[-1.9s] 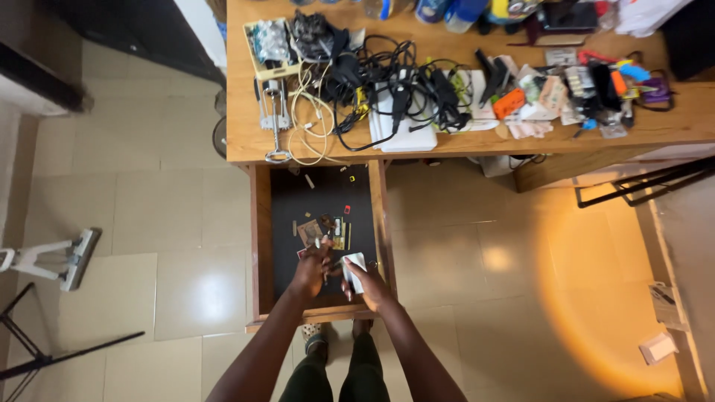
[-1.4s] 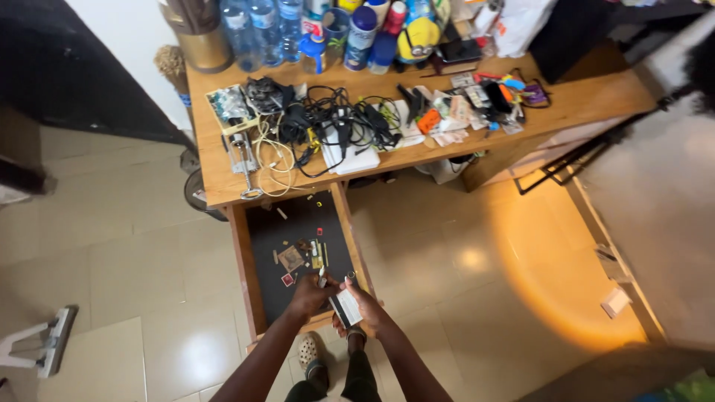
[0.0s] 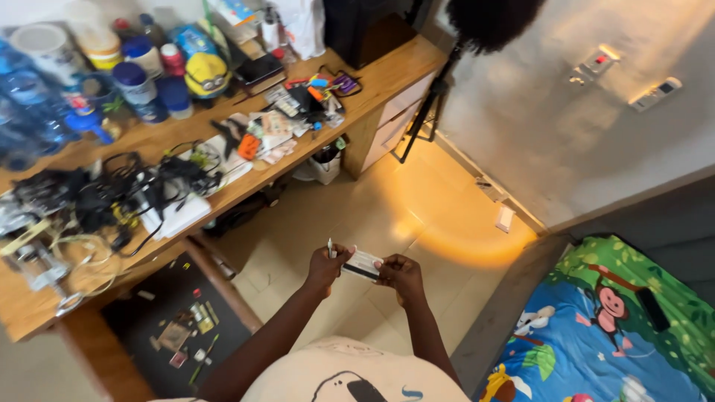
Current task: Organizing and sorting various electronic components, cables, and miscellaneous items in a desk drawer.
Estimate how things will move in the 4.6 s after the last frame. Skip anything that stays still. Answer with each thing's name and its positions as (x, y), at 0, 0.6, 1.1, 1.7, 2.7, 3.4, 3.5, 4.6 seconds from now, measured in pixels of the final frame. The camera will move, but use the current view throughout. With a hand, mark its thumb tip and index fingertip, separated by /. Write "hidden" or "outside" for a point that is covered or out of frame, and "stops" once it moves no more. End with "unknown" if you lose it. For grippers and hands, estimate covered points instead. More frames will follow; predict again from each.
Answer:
white card with black stripe: (363, 266) (390, 250) (388, 190) (373, 153) (374, 81) (375, 67) (372, 68) (375, 84)
slim silver metal tool: (331, 248) (370, 212) (368, 133) (350, 88) (363, 26) (368, 14) (367, 15) (357, 47)
left hand: (354, 249)/(350, 256) (395, 218)/(387, 225) (389, 139)/(380, 148) (366, 99)/(359, 102) (382, 29)/(376, 35) (388, 12)/(381, 18) (386, 14)/(380, 21) (365, 51)/(366, 54)
right hand: (377, 264)/(382, 265) (415, 233)/(418, 237) (408, 154)/(411, 158) (385, 88)/(385, 95) (391, 24)/(393, 29) (388, 5)/(391, 10) (385, 7)/(390, 11) (382, 30)/(384, 34)

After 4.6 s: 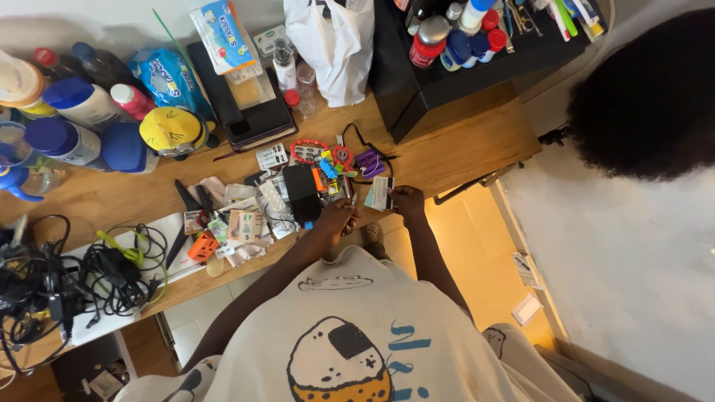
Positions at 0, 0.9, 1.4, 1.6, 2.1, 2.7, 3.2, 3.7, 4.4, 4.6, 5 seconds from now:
slim silver metal tool: (347, 192) (377, 189) hidden hidden hidden hidden hidden hidden hidden hidden hidden
left hand: (353, 206)/(357, 205) (379, 197)/(376, 188) (379, 194)/(384, 179) (376, 192)/(380, 179) (379, 194)/(381, 183) (420, 187)/(414, 175) (403, 237)/(372, 217) (310, 339)/(292, 339) outside outside outside
right hand: (388, 189)/(390, 193) (397, 191)/(401, 194) (393, 198)/(390, 204) (389, 200)/(389, 205) (390, 201)/(389, 206) (399, 180)/(388, 187) (367, 204)/(341, 230) (277, 314)/(284, 372) outside outside outside

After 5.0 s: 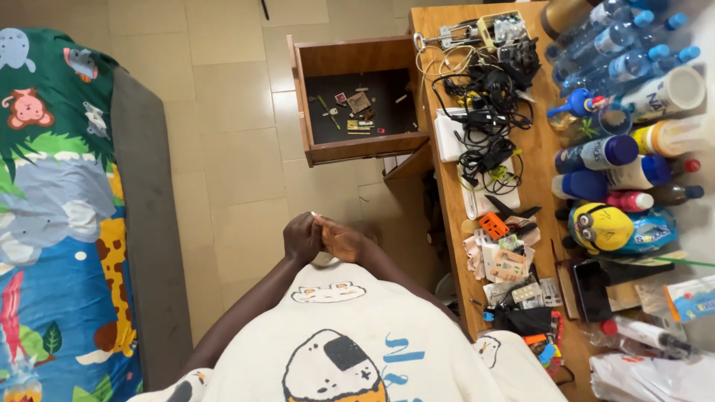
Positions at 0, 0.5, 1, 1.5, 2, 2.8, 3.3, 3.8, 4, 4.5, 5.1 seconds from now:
left hand: (320, 217)/(316, 225) (293, 179)/(294, 195) (291, 90)/(291, 107) (312, 68)/(308, 82) (318, 28)/(315, 36) (312, 33)/(304, 39) (272, 37)/(267, 44) (258, 17)/(256, 28) (273, 1)/(267, 11) outside/(315, 2) (362, 52)/(380, 39)
right hand: (319, 214)/(304, 224) (291, 183)/(281, 193) (291, 98)/(277, 111) (308, 75)/(295, 82) (313, 23)/(306, 27) (299, 30)/(300, 33) (260, 30)/(268, 34) (248, 12)/(249, 16) outside outside/(308, 1) (361, 47)/(362, 53)

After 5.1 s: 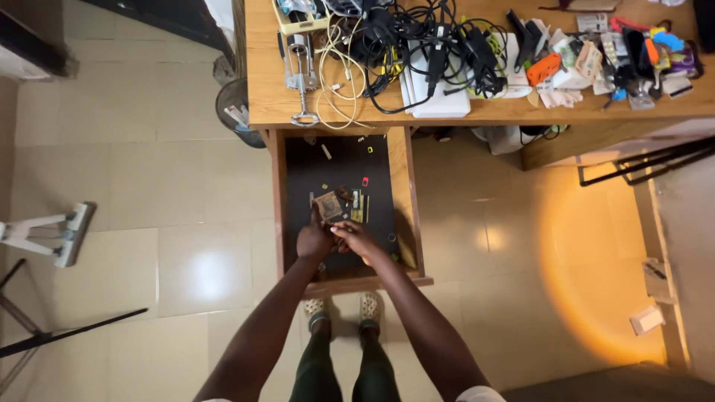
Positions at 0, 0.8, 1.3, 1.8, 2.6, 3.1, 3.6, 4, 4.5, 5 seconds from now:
short flat white strip: (326, 152) (326, 152) (326, 152) (338, 161) (342, 167) stops
left hand: (330, 226)/(312, 201) (335, 163)/(318, 142) (331, 159)/(320, 142) (331, 163)/(329, 160) (326, 158)/(317, 144) (329, 171)/(320, 164) (332, 162)/(322, 153) (333, 163)/(322, 157) (335, 161)/(323, 163) (351, 186)/(344, 183)
right hand: (336, 228)/(332, 226) (342, 199)/(342, 195) (348, 189)/(350, 185) (352, 190)/(352, 186) (352, 189)/(352, 185) (352, 190)/(353, 185) (352, 188)/(353, 183) (353, 189)/(354, 184) (354, 188)/(354, 184) (373, 179)/(372, 177)

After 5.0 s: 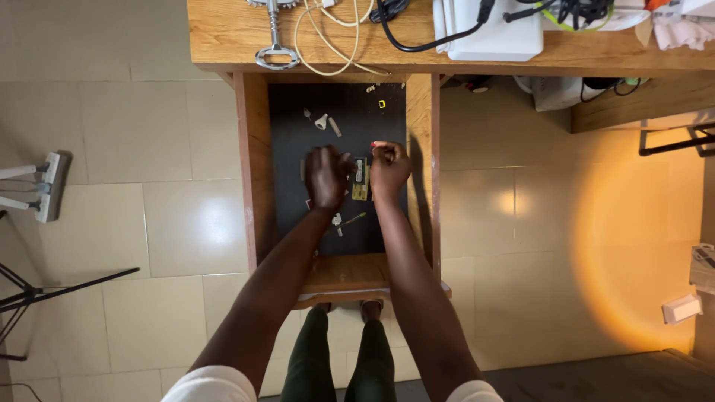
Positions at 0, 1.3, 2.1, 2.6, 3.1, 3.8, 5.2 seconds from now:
folded banknote: (318, 180) (318, 180) (308, 112) (308, 114) (282, 106) (279, 114) (279, 114)
short flat white strip: (335, 127) hidden hidden (324, 123) (315, 137) stops
small gold card: (360, 192) hidden (330, 138) hidden hidden (284, 158) (284, 158)
left hand: (340, 157)/(330, 151) (359, 178)/(369, 195) (333, 150)/(330, 141) (351, 160)/(332, 129) (326, 146)/(286, 123) (350, 133)/(331, 101) (365, 137)/(355, 104)
right hand: (375, 148)/(375, 145) (375, 150)/(374, 149) (376, 148)/(373, 147) (375, 148)/(374, 150) (374, 147)/(372, 147) (376, 149)/(374, 150) (379, 151)/(392, 144)

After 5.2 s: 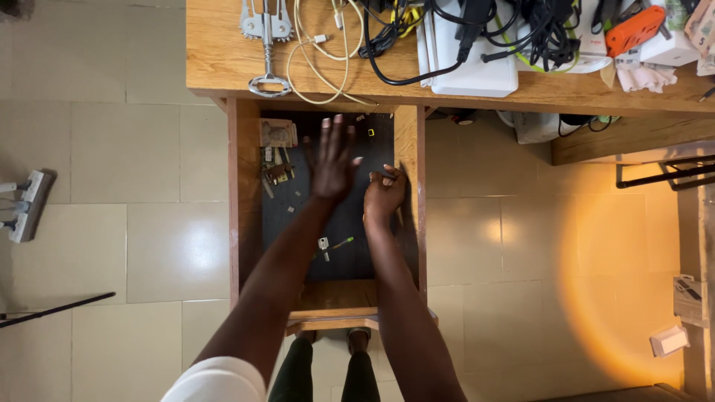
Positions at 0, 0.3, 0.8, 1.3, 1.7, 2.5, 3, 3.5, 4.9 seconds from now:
silver square-headed key: (324, 246) (324, 246) (324, 246) (324, 246) (324, 246) (324, 246) (324, 246) (324, 246) (318, 216)
thin green stick: (333, 247) (333, 247) (333, 247) (333, 247) (333, 247) (333, 247) (333, 247) (333, 247) (315, 197)
small red square with white border: (302, 227) (302, 227) (302, 227) (302, 227) (302, 227) (302, 227) (302, 227) (303, 216) (306, 196)
left hand: (360, 158)/(351, 127) (380, 155)/(372, 129) (362, 142)/(360, 122) (363, 138)/(366, 125) (353, 152)/(373, 121) (334, 189)/(324, 167) (318, 255)/(314, 256) (297, 218)/(293, 215) (334, 222)/(337, 217)
right hand: (374, 172)/(386, 165) (377, 172)/(387, 166) (375, 174)/(386, 167) (374, 173)/(385, 166) (372, 171)/(384, 164) (367, 175)/(378, 167) (351, 191)/(351, 193) (342, 224)/(343, 230) (347, 211)/(354, 224)

